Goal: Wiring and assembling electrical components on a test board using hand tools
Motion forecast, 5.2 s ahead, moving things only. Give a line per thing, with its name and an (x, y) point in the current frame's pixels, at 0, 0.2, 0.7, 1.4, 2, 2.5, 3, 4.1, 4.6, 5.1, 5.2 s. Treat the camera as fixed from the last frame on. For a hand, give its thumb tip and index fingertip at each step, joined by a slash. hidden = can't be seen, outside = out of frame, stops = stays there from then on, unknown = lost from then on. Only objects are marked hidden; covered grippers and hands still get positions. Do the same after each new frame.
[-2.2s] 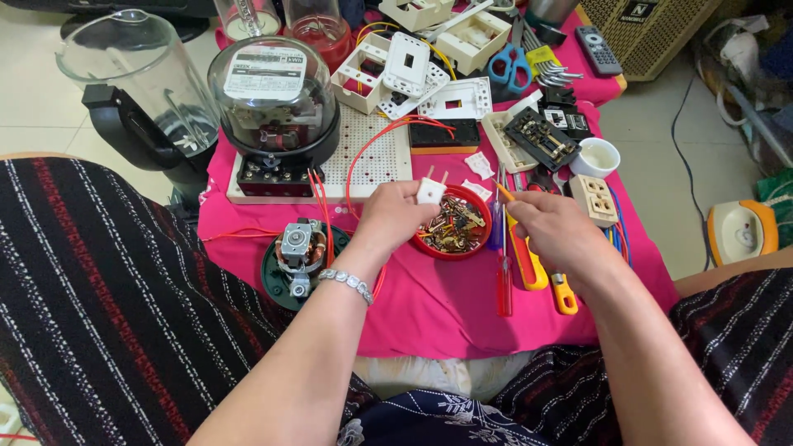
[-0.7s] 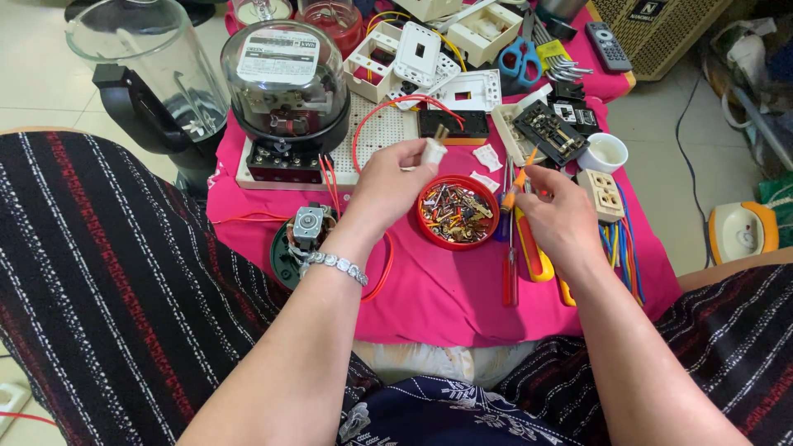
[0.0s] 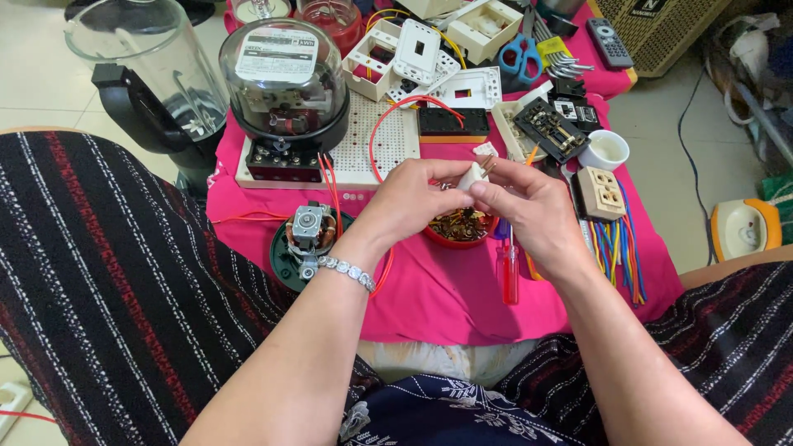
white plug body: (472, 178) (467, 169) (474, 189) (438, 162) (445, 162) (433, 155) (443, 149) (419, 149) hidden hidden hidden
white plug cover: (473, 177) (478, 178) (482, 177) (501, 163) (489, 180) stops
small orange screwdriver: (530, 157) (531, 156) (533, 155) (511, 198) (538, 134) (435, 185) hidden hidden hidden hidden hidden
brass plug pin: hidden hidden hidden (437, 135) (439, 135) (427, 130) (441, 125) (414, 136) (406, 147) (405, 154) (404, 155)
brass plug pin: hidden hidden hidden (453, 140) (459, 136) (443, 130) (455, 126) (431, 131) (420, 141) (417, 148) (416, 149)
left hand: (463, 202)/(466, 166) (457, 175)/(460, 162) (472, 172)/(478, 170) (437, 180)/(461, 158) (438, 186)/(429, 131) (434, 182)/(422, 146) (445, 162)/(434, 137) (439, 141)/(435, 149) (423, 148)/(421, 166) (426, 156)/(439, 155) (423, 155)/(435, 152)
right hand: (473, 188)/(481, 162) (479, 181)/(484, 156) (489, 181)/(490, 162) (519, 153)/(523, 158) (542, 163)/(547, 141) (465, 205)/(446, 175) (471, 204)/(454, 167) (454, 212)/(430, 174) (448, 213)/(424, 182) stops

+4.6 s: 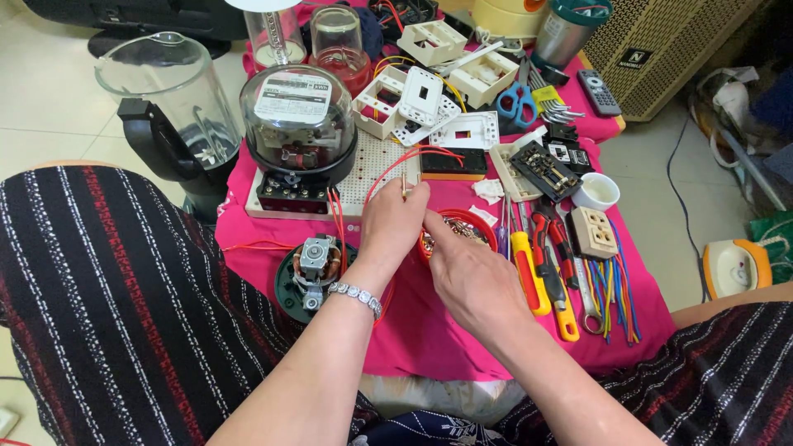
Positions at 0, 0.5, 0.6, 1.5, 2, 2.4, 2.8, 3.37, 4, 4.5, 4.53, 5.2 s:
white plug body: hidden hidden hidden (415, 211) (442, 220) (453, 223) (467, 215) (487, 203) stops
small orange screwdriver: hidden hidden hidden hidden (479, 219) (483, 223) (529, 196) (510, 204) (502, 201) stops
long red-handled screwdriver: (506, 294) (506, 294) (506, 294) (506, 294) (506, 294) (506, 294) (506, 294) (506, 294) (505, 293) (579, 263) (582, 261) (514, 272)
red two-wire power cord: (390, 292) (391, 294) (391, 294) (391, 297) (429, 250) (437, 250) (391, 297) (390, 297) hidden hidden hidden (387, 296)
brass plug pin: (404, 183) (403, 190) (402, 190) (390, 189) (417, 191) (426, 189) hidden hidden hidden hidden hidden hidden
brass plug pin: (418, 178) (414, 185) (413, 185) (402, 182) (433, 183) (444, 181) hidden hidden hidden hidden hidden hidden
left hand: (420, 185)/(418, 201) (422, 193)/(435, 191) (420, 192)/(431, 188) (408, 184)/(415, 181) (439, 186)/(443, 185) (456, 183)/(457, 183) (431, 190)/(428, 190) (430, 188)/(429, 181) (409, 190)/(364, 193) (416, 194)/(421, 196) (416, 195)/(421, 196) (412, 204)/(417, 192)
right hand: (443, 248)/(421, 217) (443, 250)/(424, 224) (443, 250)/(423, 222) (487, 246)/(468, 217) (478, 221)/(472, 230) (470, 222)/(469, 241) (514, 198)/(513, 213) (524, 228)/(525, 220) (497, 296)/(523, 285) (585, 266)/(583, 278) (582, 264)/(576, 274) (520, 278)/(499, 271)

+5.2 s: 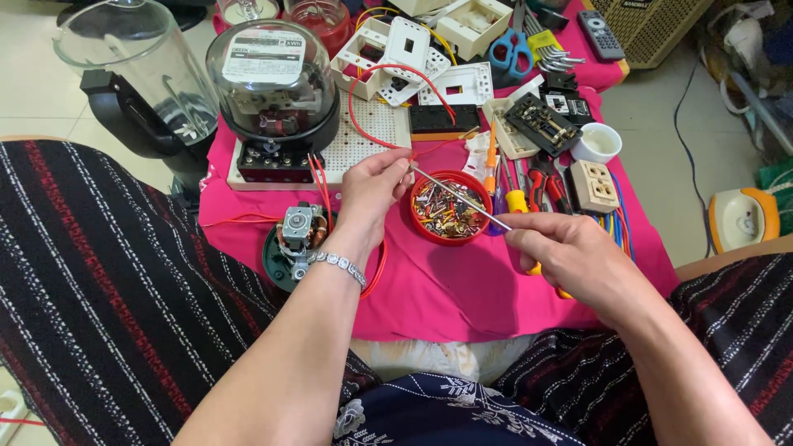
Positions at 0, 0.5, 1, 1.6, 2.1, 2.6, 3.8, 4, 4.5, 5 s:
long red-handled screwdriver: (508, 228) (530, 235) (525, 206) (568, 193) (548, 209) (525, 215) (512, 207) (511, 207) (504, 209) (511, 210)
left hand: (403, 165)/(408, 153) (407, 165)/(417, 156) (409, 168)/(412, 159) (429, 190)/(436, 193) (424, 194)/(424, 194) (423, 196)/(423, 198) (426, 196)/(423, 206) (419, 200)/(422, 203) (433, 191)/(427, 202) (418, 175)/(416, 187)
right hand: (517, 237)/(495, 231) (527, 247)/(506, 230) (526, 225)/(526, 228) (562, 217)/(559, 220) (538, 230)/(544, 231) (524, 232)/(519, 232) (519, 220)/(515, 219) (517, 220)/(513, 220) (507, 222)/(507, 225) (523, 217)/(521, 215)

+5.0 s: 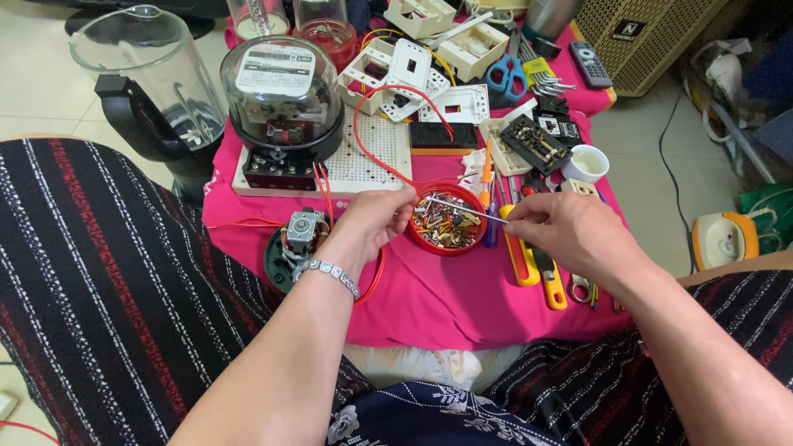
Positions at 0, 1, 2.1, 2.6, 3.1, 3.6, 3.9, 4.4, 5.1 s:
long red-handled screwdriver: (506, 222) (508, 213) (493, 212) (494, 212) (494, 210) (491, 217) (495, 221) (492, 217) (499, 218)
left hand: (416, 189)/(414, 200) (397, 207)/(403, 177) (411, 171)/(408, 167) (411, 159)/(411, 164) (412, 162)/(413, 164) (417, 168)/(416, 170) (421, 171)/(418, 167) stops
right hand: (516, 231)/(513, 230) (520, 223)/(520, 220) (509, 225)/(502, 222) (509, 223)/(501, 221) (509, 222)/(502, 220) (506, 229)/(495, 226) (505, 232)/(504, 239) (503, 224)/(500, 236) (503, 232)/(501, 229)

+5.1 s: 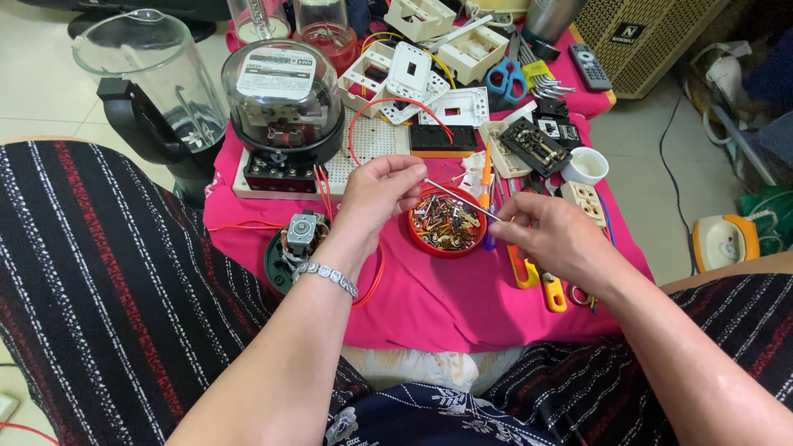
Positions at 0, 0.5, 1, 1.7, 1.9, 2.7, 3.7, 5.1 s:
long red-handled screwdriver: (498, 219) (489, 220) (521, 197) (512, 206) (498, 209) (490, 210) (489, 211) (499, 219)
red two-wire power cord: (379, 270) (377, 273) (373, 276) (359, 233) (356, 232) (374, 269) stops
brass plug pin: hidden hidden hidden hidden (450, 184) (420, 141) (418, 142) (423, 147)
left hand: (421, 169)/(416, 164) (420, 169)/(417, 165) (434, 204)/(428, 199) (446, 197)/(442, 180) (442, 186)/(442, 184) (411, 158)/(413, 151) (412, 159)/(415, 152) (422, 157)/(424, 159)
right hand: (502, 233)/(500, 230) (504, 220)/(496, 244) (530, 203)/(527, 223) (518, 215)/(504, 206) (507, 219)/(493, 209) (502, 219)/(485, 211) (500, 219)/(484, 215) (510, 230)/(492, 223)

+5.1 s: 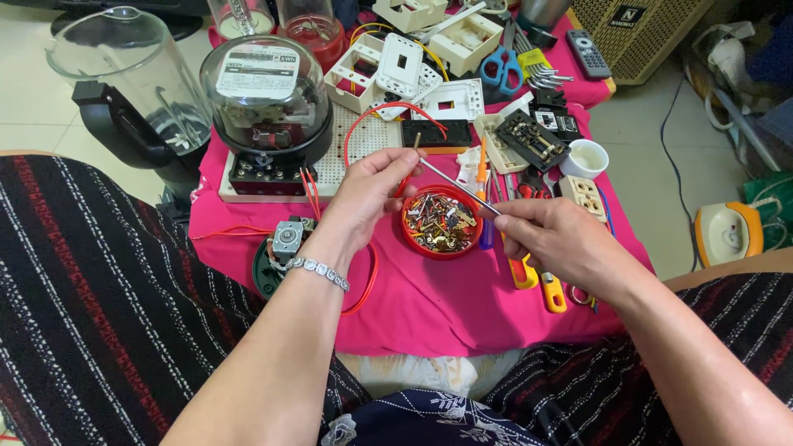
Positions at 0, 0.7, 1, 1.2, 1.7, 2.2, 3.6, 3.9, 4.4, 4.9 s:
brass plug pin: (416, 141) (425, 153) (428, 154) (429, 152) (433, 153) (435, 154) (437, 156) stops
left hand: (415, 152)/(418, 154) (422, 165)/(424, 167) (422, 166)/(425, 169) (424, 165)/(427, 168) (438, 164)/(438, 163) (436, 168)/(436, 167) (437, 170)/(432, 168) (436, 169)/(434, 167) (439, 169)/(437, 166) (442, 172)/(439, 168)

